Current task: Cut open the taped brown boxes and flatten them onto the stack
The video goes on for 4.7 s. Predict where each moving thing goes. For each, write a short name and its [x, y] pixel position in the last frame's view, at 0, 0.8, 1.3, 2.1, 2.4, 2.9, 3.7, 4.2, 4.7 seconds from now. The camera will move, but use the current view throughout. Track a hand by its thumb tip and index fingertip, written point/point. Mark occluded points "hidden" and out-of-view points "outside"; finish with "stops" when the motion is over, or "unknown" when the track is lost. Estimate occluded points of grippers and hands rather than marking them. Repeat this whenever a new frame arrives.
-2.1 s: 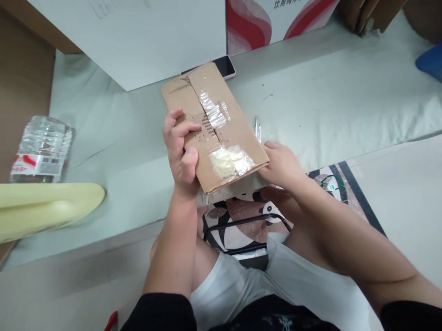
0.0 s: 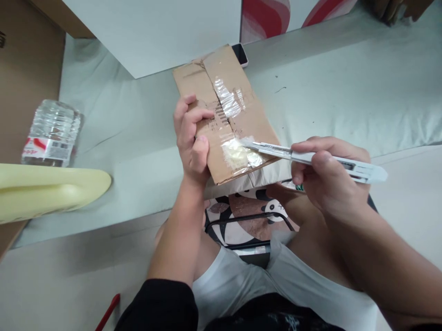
taped brown cardboard box: [227, 115] [227, 115] [227, 114] [228, 116] [229, 115] [242, 109] [246, 105] [243, 106] [204, 96]
white utility knife: [318, 160] [325, 163] [324, 160] [335, 156] [331, 154] hidden [397, 146] hidden [292, 142]
left hand: [203, 140]/[211, 120] [207, 141]/[213, 120] [208, 142]/[211, 120] [210, 141]/[214, 119] [210, 142]/[213, 120] [259, 177]/[238, 122] [252, 171]/[239, 133] [248, 168]/[229, 148] [140, 139]/[142, 116]
right hand: [315, 152]/[293, 151] [317, 151]/[303, 153] [303, 155]/[288, 156] [304, 148]/[295, 152] [295, 146]/[287, 152] [326, 145]/[292, 147] [289, 145]/[282, 154] [296, 152]/[289, 162] [286, 142]/[282, 125]

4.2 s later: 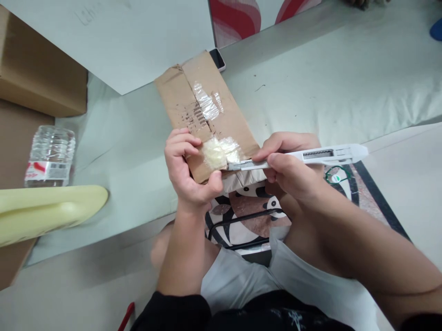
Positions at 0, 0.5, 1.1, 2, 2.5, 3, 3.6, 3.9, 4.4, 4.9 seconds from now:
taped brown cardboard box: [206, 115] [177, 107] [188, 113] [207, 123] [210, 128] [195, 150] [177, 97] [190, 102] hidden hidden
white utility knife: [298, 158] [266, 141] [262, 138] stops
left hand: [221, 173]/[200, 156] [117, 157]/[118, 134] unknown
right hand: [260, 153]/[256, 164] [268, 141]/[263, 123] [245, 159]/[237, 147] [235, 163]/[243, 125] [270, 116]/[257, 118] [263, 124]/[260, 122] [249, 142]/[248, 145] [251, 147]/[247, 141] outside outside

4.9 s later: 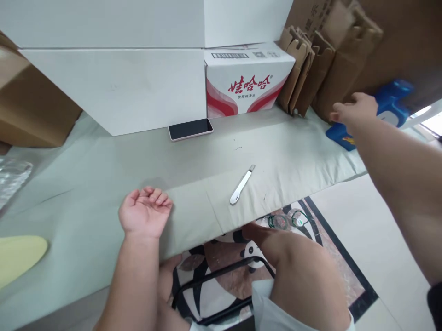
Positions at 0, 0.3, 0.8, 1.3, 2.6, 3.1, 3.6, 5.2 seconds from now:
taped brown cardboard box: [345, 64] [298, 117] stops
taped brown cardboard box with torn seam: [35, 103] [35, 103] [35, 103] [40, 105] [179, 218] [190, 184] [190, 177] [174, 147]
left hand: [140, 191]/[145, 195] [122, 195]/[127, 201] [60, 217]/[48, 230] [44, 219]/[27, 234] [82, 172]/[85, 174] [107, 190]/[118, 185] [117, 191]/[119, 186] unknown
right hand: [334, 108]/[342, 105] [311, 130]/[312, 124] [122, 162]/[119, 158] outside [230, 249]/[223, 259] [234, 215]/[241, 195] [228, 213]/[221, 209] [224, 237]/[204, 207]

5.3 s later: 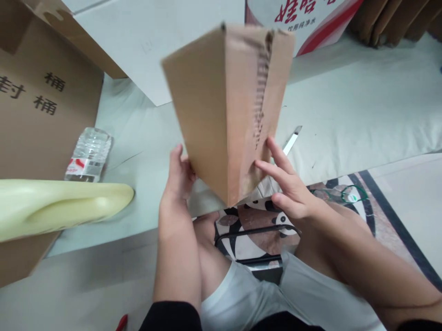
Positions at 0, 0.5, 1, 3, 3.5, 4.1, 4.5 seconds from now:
taped brown cardboard box with torn seam: [228, 110] [241, 133] [236, 139] [230, 139] [231, 141] [236, 139] [238, 138]
white utility knife: [290, 144] [290, 144] [290, 144] [297, 201] [285, 198] [304, 200] [314, 206]
left hand: [181, 141]/[205, 154] [209, 148]/[210, 153] [214, 158]/[221, 142] [215, 156]/[225, 141] [216, 156]/[225, 139] [218, 156]/[227, 141] [218, 153]/[227, 140]
right hand: [270, 199]/[249, 164] [273, 181]/[263, 167] [287, 156]/[279, 141] [278, 198]/[281, 189] [269, 193]/[260, 174] [276, 188]/[262, 175] [286, 194]/[268, 180]

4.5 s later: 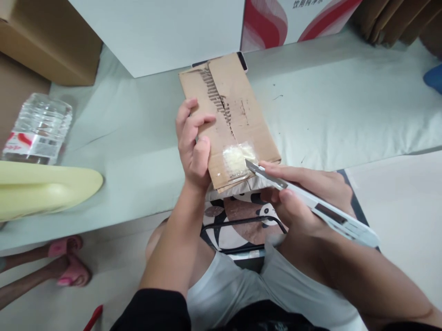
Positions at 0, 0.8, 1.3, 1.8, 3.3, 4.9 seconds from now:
taped brown cardboard box with torn seam: [230, 122] [228, 119] [230, 105] [256, 113] [255, 104] [227, 142]
white utility knife: [313, 204] [279, 149] [293, 146] stops
left hand: [205, 137]/[217, 124] [197, 130]/[204, 114] [178, 120]/[186, 109] [215, 143]/[216, 126] unknown
right hand: [278, 189]/[260, 173] [271, 162]/[273, 141] [255, 171]/[247, 156] [269, 158]/[293, 114] [276, 146]/[312, 111] [322, 124]/[307, 126]

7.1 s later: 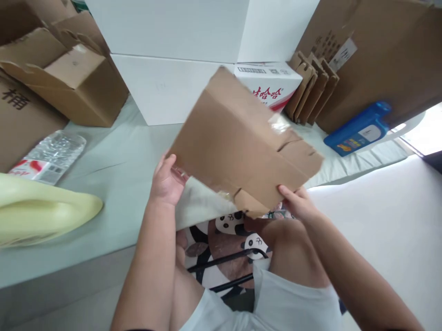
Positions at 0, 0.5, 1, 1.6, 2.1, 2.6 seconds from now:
taped brown cardboard box with torn seam: [245, 145] [400, 73] hidden hidden hidden hidden
brown cardboard box with open flaps: [73, 81] [73, 81] [73, 81] [73, 81] [79, 84] [126, 121]
left hand: [175, 153]/[174, 152] [195, 156]/[191, 160] [204, 150]/[200, 155] [165, 157]/[169, 163] [123, 161]/[135, 168] [109, 174]/[118, 175]
right hand: [280, 185]/[276, 183] [388, 111]/[388, 115] unknown

